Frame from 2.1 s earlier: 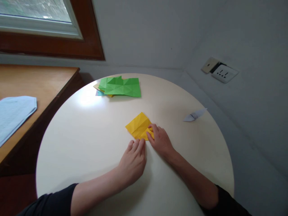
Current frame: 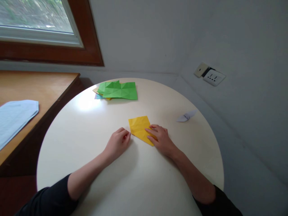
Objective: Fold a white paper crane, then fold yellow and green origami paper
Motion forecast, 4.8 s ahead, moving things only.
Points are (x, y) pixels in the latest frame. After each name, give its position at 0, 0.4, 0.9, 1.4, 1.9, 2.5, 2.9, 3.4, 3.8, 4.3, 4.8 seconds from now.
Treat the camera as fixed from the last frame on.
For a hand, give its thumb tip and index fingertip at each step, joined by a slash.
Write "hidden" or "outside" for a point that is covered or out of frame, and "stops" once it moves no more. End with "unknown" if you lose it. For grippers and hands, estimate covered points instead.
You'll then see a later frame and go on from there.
yellow origami paper: (142, 129) (142, 129) (142, 128) (141, 129) (140, 125) (135, 126) (139, 129) stops
left hand: (129, 134)/(130, 138) (126, 129)/(125, 123) (129, 130)/(130, 127) (136, 136)/(138, 134) (132, 130)/(133, 129) (123, 124)/(125, 123) (130, 135)/(133, 134) (130, 138)/(133, 141) (129, 140)/(133, 142) (129, 139)/(131, 144) (129, 149)/(134, 139)
right hand: (149, 136)/(145, 130) (150, 134)/(145, 129) (149, 135)/(145, 129) (147, 135)/(143, 129) (148, 133)/(149, 121) (147, 135)/(151, 119) (141, 141)/(135, 132) (140, 143)/(134, 135) (141, 135)/(141, 139) (141, 131)/(143, 135) (142, 132)/(142, 135)

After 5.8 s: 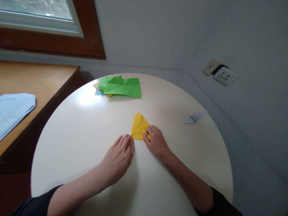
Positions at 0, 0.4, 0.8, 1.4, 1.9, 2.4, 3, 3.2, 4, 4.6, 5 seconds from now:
left hand: (130, 151)/(133, 141) (142, 160)/(144, 143) (144, 161)/(144, 144) (144, 156)/(143, 140) (144, 155)/(145, 142) (138, 145)/(137, 140) (138, 145)/(136, 139) (138, 145)/(136, 138) (138, 145)/(137, 137) stops
right hand: (145, 133)/(145, 136) (145, 133)/(145, 133) (145, 133)/(145, 133) (145, 134)/(144, 132) (154, 139)/(150, 128) (157, 141)/(148, 132) (150, 149)/(142, 142) (149, 148)/(142, 142) (148, 147)/(143, 141) (155, 137)/(152, 125) (153, 136)/(150, 123)

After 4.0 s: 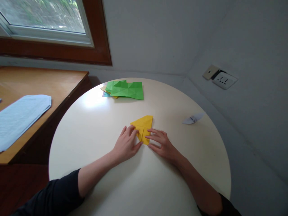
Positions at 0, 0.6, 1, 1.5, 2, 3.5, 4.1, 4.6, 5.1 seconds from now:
yellow origami paper: (143, 128) (143, 128) (144, 127) (145, 127) (146, 129) (146, 133) (143, 135) stops
left hand: (140, 141)/(140, 134) (138, 141)/(140, 132) (139, 141)/(140, 133) (142, 143)/(142, 134) (146, 149)/(142, 135) (139, 141)/(141, 143) (137, 139)/(137, 141) (133, 136)/(130, 141) (133, 133)/(128, 139)
right hand: (150, 144)/(145, 138) (157, 135)/(154, 124) (155, 133)/(152, 122) (155, 131)/(159, 118) (153, 135)/(147, 128) (154, 136)/(147, 133) (156, 137)/(149, 135) (158, 133)/(156, 134) (157, 130)/(158, 133)

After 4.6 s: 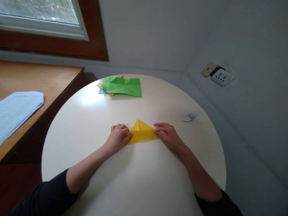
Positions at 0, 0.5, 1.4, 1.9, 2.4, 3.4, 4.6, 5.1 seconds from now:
yellow origami paper: (141, 133) (141, 133) (141, 133) (142, 132) (140, 130) (140, 129) (143, 126) (142, 127)
left hand: (131, 134)/(128, 139) (130, 131)/(125, 137) (129, 132)/(135, 128) (132, 138)/(138, 133) (139, 142)/(140, 131) (131, 129)/(132, 130) (129, 128)/(134, 123) (134, 127)/(135, 124)
right hand: (156, 131)/(153, 132) (155, 128)/(155, 130) (154, 127)/(156, 129) (159, 130)/(151, 127) (145, 137)/(143, 127) (150, 132)/(146, 124) (157, 125)/(153, 118) (156, 126)/(153, 123)

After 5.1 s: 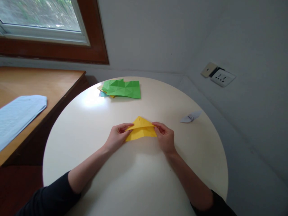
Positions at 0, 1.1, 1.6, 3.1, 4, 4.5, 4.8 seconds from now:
yellow origami paper: (141, 128) (141, 128) (141, 129) (137, 131) (135, 130) (136, 135) (136, 134)
left hand: (133, 129)/(134, 125) (133, 127)/(132, 128) (131, 126)/(129, 122) (126, 129)/(129, 130) (132, 135)/(132, 125) (130, 135)/(136, 129) (131, 136)/(137, 130)
right hand: (155, 127)/(152, 125) (153, 127)/(154, 120) (153, 127)/(157, 116) (151, 134)/(147, 137) (140, 139)/(136, 142) (142, 142)/(135, 145) (139, 148)/(129, 151)

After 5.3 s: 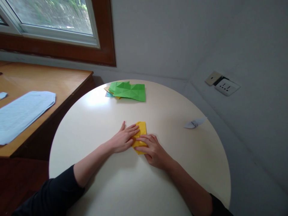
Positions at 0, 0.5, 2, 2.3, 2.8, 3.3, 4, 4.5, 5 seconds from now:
yellow origami paper: (140, 137) (141, 140) (144, 144) (145, 144) (146, 141) (144, 137) stops
left hand: (132, 139)/(142, 131) (133, 147)/(145, 131) (138, 147)/(136, 152) (139, 146)/(139, 150) (138, 154)/(140, 148) (130, 141)/(136, 139) (133, 141)/(139, 139) (135, 141)/(141, 140) (134, 138)/(137, 135)
right hand: (144, 149)/(135, 150) (144, 149)/(137, 149) (155, 142)/(147, 135) (157, 142)/(149, 135) (157, 144)/(151, 135) (161, 143)/(151, 139) (159, 140)/(155, 138) (159, 139)/(155, 141) (158, 137)/(155, 133)

